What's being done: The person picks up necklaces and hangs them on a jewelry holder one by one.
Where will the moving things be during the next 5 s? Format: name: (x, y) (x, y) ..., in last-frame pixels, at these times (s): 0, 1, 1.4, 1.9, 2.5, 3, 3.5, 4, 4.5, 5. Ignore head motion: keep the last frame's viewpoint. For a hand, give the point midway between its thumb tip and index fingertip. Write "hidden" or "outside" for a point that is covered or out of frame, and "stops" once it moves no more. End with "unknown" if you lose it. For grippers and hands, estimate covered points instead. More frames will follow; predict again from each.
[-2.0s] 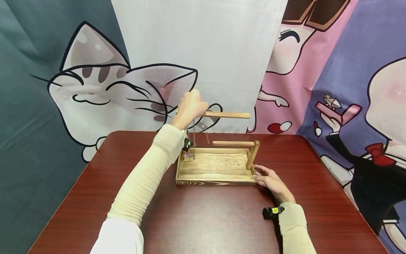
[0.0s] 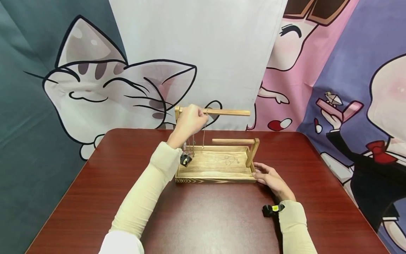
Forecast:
left hand: (200, 120) (213, 160) (212, 153) (214, 156) (215, 157) (215, 157) (218, 155) (218, 154) (222, 154) (220, 156)

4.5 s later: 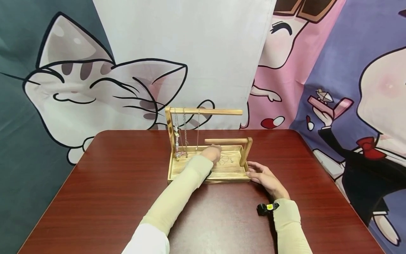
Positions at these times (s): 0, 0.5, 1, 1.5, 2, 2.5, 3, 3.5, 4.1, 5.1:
fine chain necklace with small pendant: (225, 160) (225, 160) (224, 160) (223, 161) (218, 161) (214, 163) (209, 159) (205, 153) (206, 142) (213, 134)
left hand: (215, 154) (213, 156) (215, 150) (205, 161) (201, 153) (201, 149) (202, 143) (202, 136) (203, 126) (210, 116)

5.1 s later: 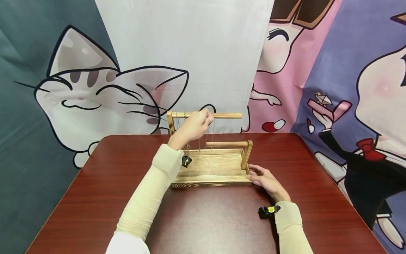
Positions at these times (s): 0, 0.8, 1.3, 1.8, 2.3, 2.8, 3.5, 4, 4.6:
fine chain necklace with small pendant: (213, 136) (212, 132) (219, 131) (226, 132) (236, 131) (238, 131) (225, 132) (219, 132) (211, 133)
left hand: (210, 119) (210, 112) (220, 111) (230, 112) (238, 112) (240, 110) (227, 109) (223, 107) (211, 108)

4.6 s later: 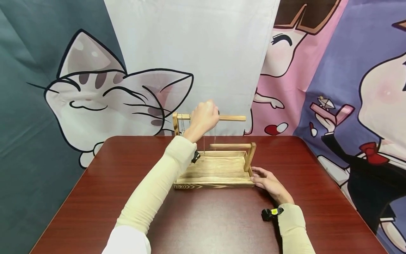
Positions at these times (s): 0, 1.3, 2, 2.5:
left hand: (215, 110) (211, 115) (213, 116) (205, 136)

